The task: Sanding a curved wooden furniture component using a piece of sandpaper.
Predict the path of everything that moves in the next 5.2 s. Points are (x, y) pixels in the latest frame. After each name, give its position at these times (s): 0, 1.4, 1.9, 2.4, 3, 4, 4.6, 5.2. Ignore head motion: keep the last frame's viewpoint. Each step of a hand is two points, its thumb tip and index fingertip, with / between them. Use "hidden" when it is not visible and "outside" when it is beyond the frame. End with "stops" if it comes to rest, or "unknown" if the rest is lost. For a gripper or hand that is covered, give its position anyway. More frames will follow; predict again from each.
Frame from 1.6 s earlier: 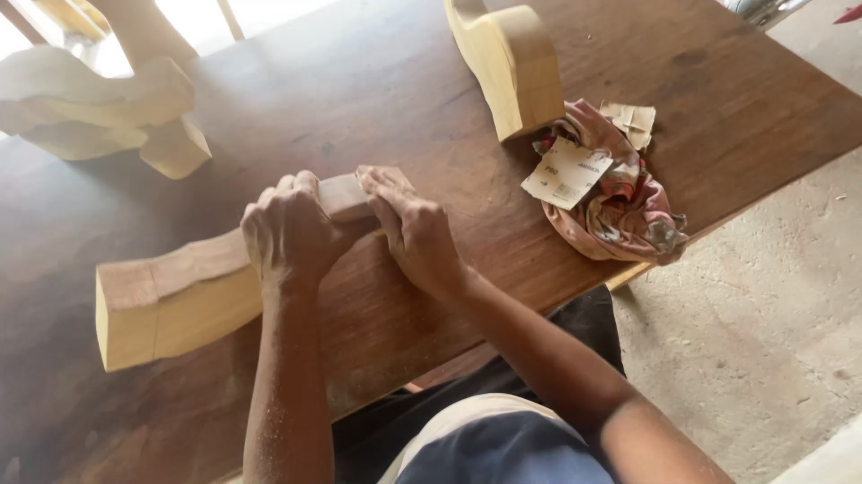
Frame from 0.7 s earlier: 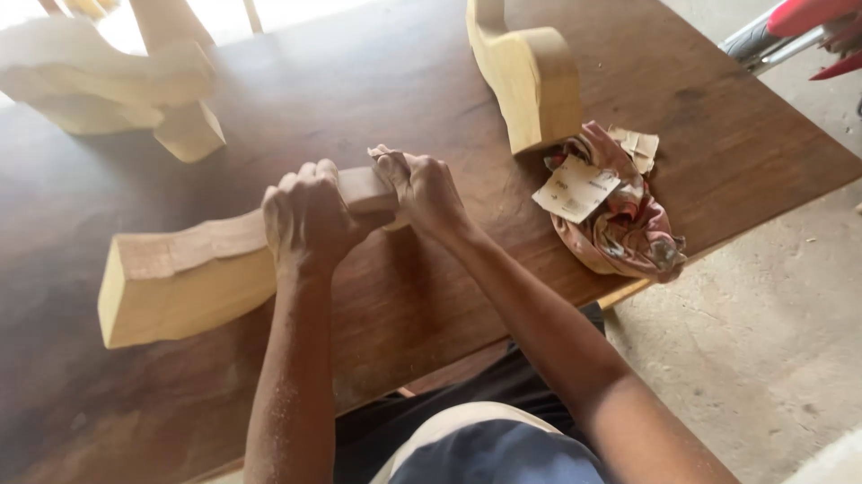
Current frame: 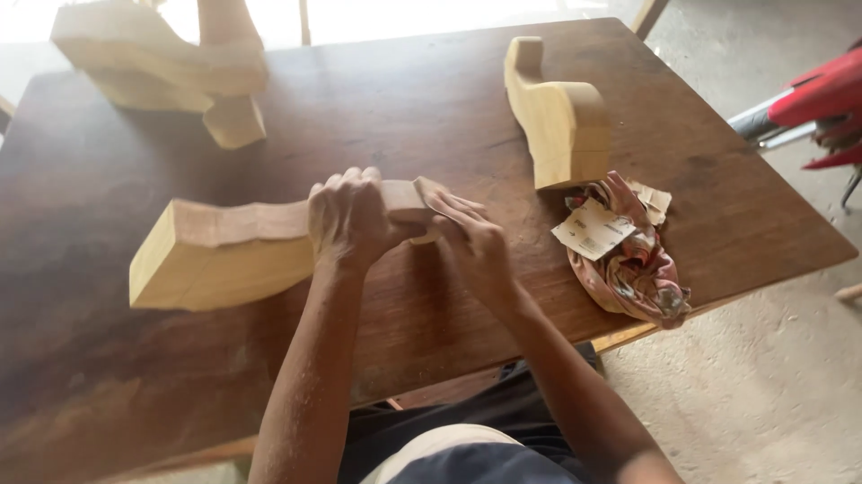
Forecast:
piece of sandpaper: (431, 196) (411, 154) (402, 146) (408, 153) (420, 171) (422, 161) (413, 150) (441, 198)
left hand: (433, 218)/(372, 202) (411, 214)/(372, 204) (395, 202)/(368, 187) (400, 191)/(369, 197) (425, 220)/(368, 208) stops
right hand: (436, 218)/(431, 195) (408, 155)/(420, 156) (398, 152)/(415, 149) (407, 156)/(422, 157) (417, 170)/(428, 171) (409, 163)/(423, 167) (406, 156)/(420, 154) (435, 198)/(442, 202)

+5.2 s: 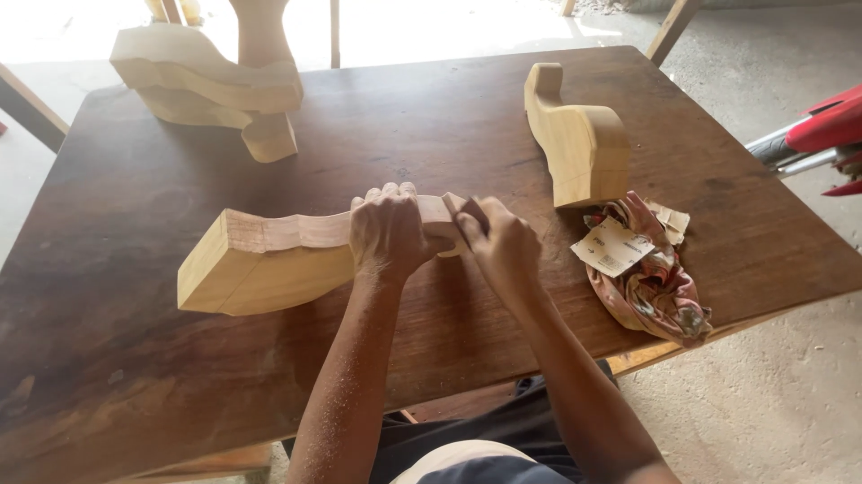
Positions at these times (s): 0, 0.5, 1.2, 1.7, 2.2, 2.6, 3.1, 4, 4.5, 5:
curved wooden furniture leg: (321, 250) (315, 249) (321, 250) (335, 246) (336, 250) (334, 243) (327, 253) (349, 248) stops
piece of sandpaper: (471, 214) (450, 184) (479, 203) (463, 192) (456, 187) (466, 200) (480, 219) (469, 182) (468, 201) (473, 201)
left hand: (454, 236)/(406, 210) (459, 236)/(403, 219) (449, 249)/(405, 215) (441, 234)/(406, 214) (445, 238)/(405, 218) (444, 241)/(405, 216) (450, 239)/(405, 216) (444, 247)/(409, 223) (444, 247)/(411, 224) (447, 255)/(410, 224)
right hand: (466, 214)/(472, 218) (448, 191)/(464, 190) (467, 208)/(479, 204) (454, 195)/(472, 197) (451, 191)/(467, 191) (463, 209)/(481, 211) (469, 220)/(480, 221) (466, 183)/(463, 191) (471, 196)/(466, 201) (470, 193)/(466, 198)

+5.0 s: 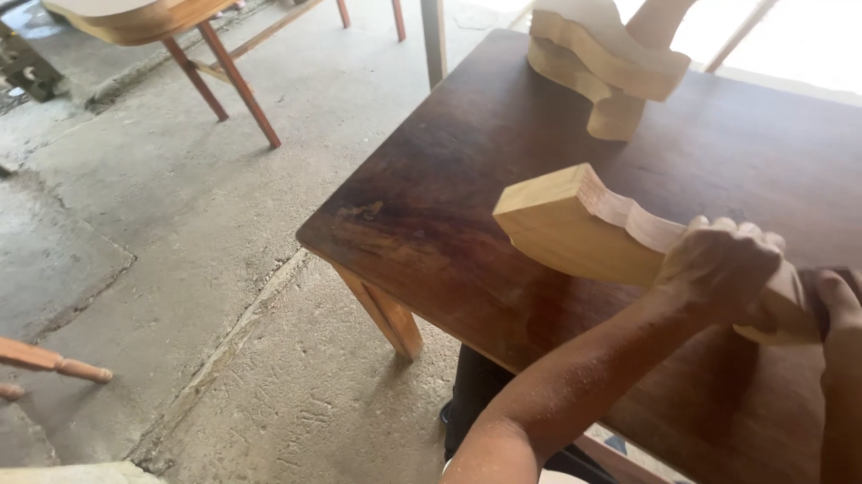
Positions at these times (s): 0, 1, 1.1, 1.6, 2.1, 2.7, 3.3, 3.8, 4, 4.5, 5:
curved wooden furniture leg: (646, 250) (653, 248) (651, 251) (638, 251) (618, 249) (629, 250) (641, 246) (639, 251) (649, 250) (654, 259) (655, 250)
piece of sandpaper: (824, 288) (856, 258) (850, 254) (818, 247) (803, 227) (800, 220) (835, 267) (827, 276) (819, 230) (818, 266) outside
left hand: (770, 323)/(749, 265) (773, 324)/(748, 264) (779, 326)/(746, 264) (777, 289)/(734, 242) (766, 266)/(733, 242) (767, 258)/(732, 248) (800, 294)/(748, 251) (805, 296)/(744, 262) (814, 295)/(751, 249) (805, 325)/(757, 253) (851, 350)/outside
right hand: (831, 277)/(815, 279) (843, 254)/outside (839, 252)/outside (806, 252)/(828, 263) (804, 229)/(819, 230) (799, 225)/(812, 234) (819, 261)/(829, 265) (813, 272)/(823, 281) (801, 224)/(823, 229) (834, 247)/(824, 258) outside/(857, 328)

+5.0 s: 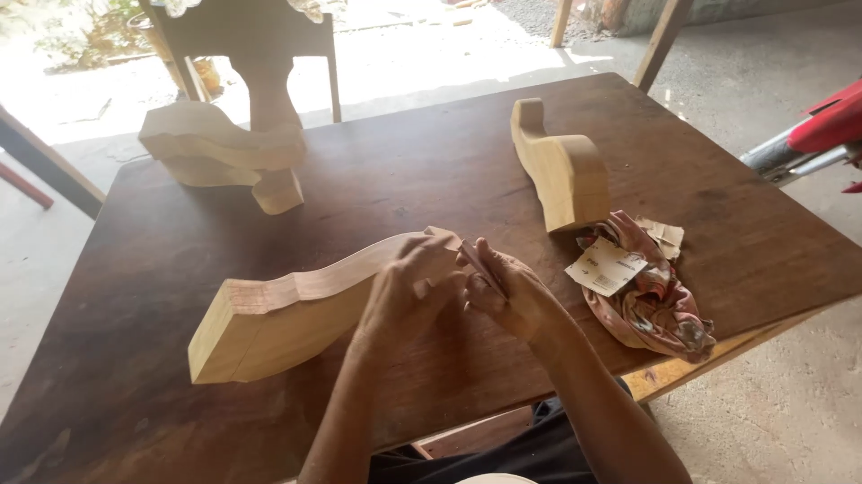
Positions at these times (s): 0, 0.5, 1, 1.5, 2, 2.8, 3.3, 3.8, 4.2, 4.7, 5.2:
curved wooden furniture leg: (330, 298) (330, 298) (330, 298) (337, 295) (376, 285) (426, 249) (442, 239) (433, 240) (434, 238) (422, 230) (406, 234)
piece of sandpaper: (480, 266) (465, 289) (464, 273) (388, 251) (407, 264) (403, 238) (380, 235) (395, 232) (385, 233) (377, 227) (355, 218)
left hand: (462, 279)/(445, 239) (464, 281)/(438, 247) (446, 274)/(449, 279) (221, 279)/(247, 302) (260, 241)/(277, 274) (413, 277)/(357, 260) (421, 267)/(363, 256) (397, 254)/(368, 259) (413, 265)/(373, 260) (402, 250)/(354, 244) (397, 248)/(340, 239)
right hand: (489, 241)/(461, 261) (468, 260)/(456, 274) (498, 261)/(465, 262) (371, 259)/(364, 240) (402, 280)/(390, 264) (413, 241)/(397, 237) (378, 220)/(380, 239) (403, 250)/(392, 238) (396, 241)/(382, 229) (387, 232)/(381, 218) (361, 217)/(359, 218)

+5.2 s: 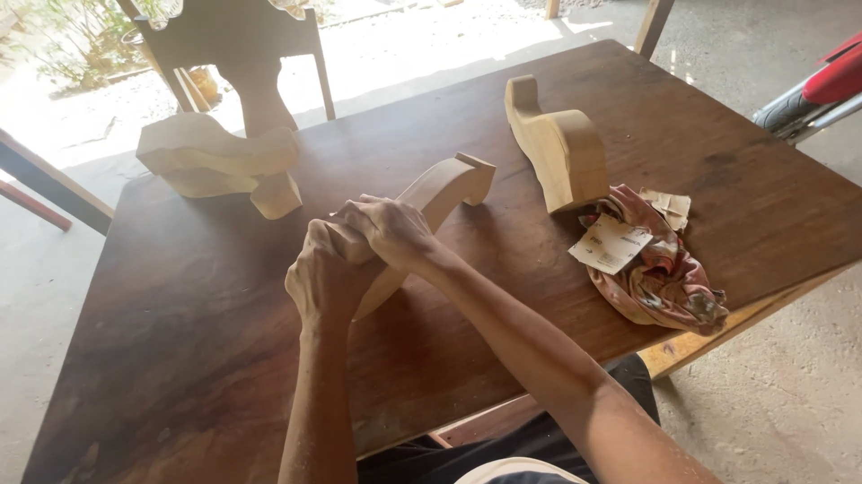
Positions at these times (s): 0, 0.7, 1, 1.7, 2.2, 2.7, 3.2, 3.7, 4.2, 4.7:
curved wooden furniture leg: (401, 229) (430, 229) (429, 230) (424, 236) (423, 233) (436, 236) (437, 228) (446, 225) stops
piece of sandpaper: (347, 218) (373, 218) (373, 206) (396, 205) (385, 205) (404, 223) (406, 225) (409, 220) (408, 219) (395, 214)
left hand: (392, 245)/(334, 241) (396, 235)/(340, 210) (398, 240)/(347, 221) (415, 238)/(361, 239) (414, 237)/(360, 234) (405, 239)/(365, 238) (413, 242)/(365, 234) (409, 236)/(368, 227) (411, 232)/(369, 222) (418, 243)/(370, 231)
right hand: (353, 216)/(352, 217) (367, 225)/(360, 214) (361, 213)/(365, 224) (383, 207)/(387, 204) (383, 215)/(397, 238) (392, 235)/(390, 228) (406, 246)/(400, 231) (402, 235)/(399, 223) (397, 222)/(395, 215) (385, 217)/(386, 221)

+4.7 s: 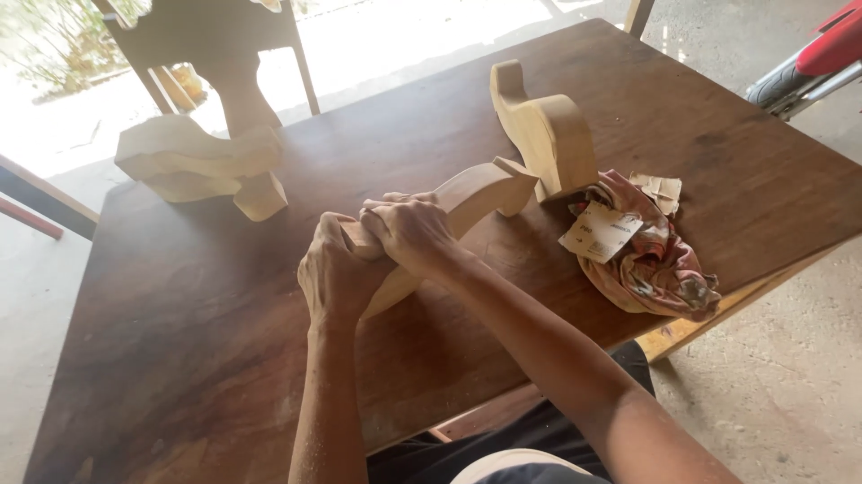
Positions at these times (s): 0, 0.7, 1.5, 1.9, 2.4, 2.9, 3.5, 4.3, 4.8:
curved wooden furniture leg: (431, 226) (429, 224) (448, 245) (445, 250) (441, 249) (441, 248) (438, 250) (440, 250) (444, 247)
piece of sandpaper: (377, 210) (412, 230) (444, 217) (448, 228) (441, 230) (421, 229) (422, 224) (432, 230) (447, 226)
left hand: (401, 239)/(352, 229) (410, 245)/(351, 232) (408, 265)/(362, 225) (404, 269)/(357, 230) (396, 271)/(351, 233) (390, 277)/(348, 235) (382, 274)/(348, 237) (390, 277)/(350, 236) (393, 275)/(353, 234)
right hand: (367, 214)/(370, 217) (424, 255)/(410, 250) (413, 250)/(406, 235) (446, 259)/(436, 244) (416, 266)/(402, 251) (392, 268)/(375, 260) (405, 261)/(380, 259) (411, 277)/(395, 260) (426, 256)/(407, 255)

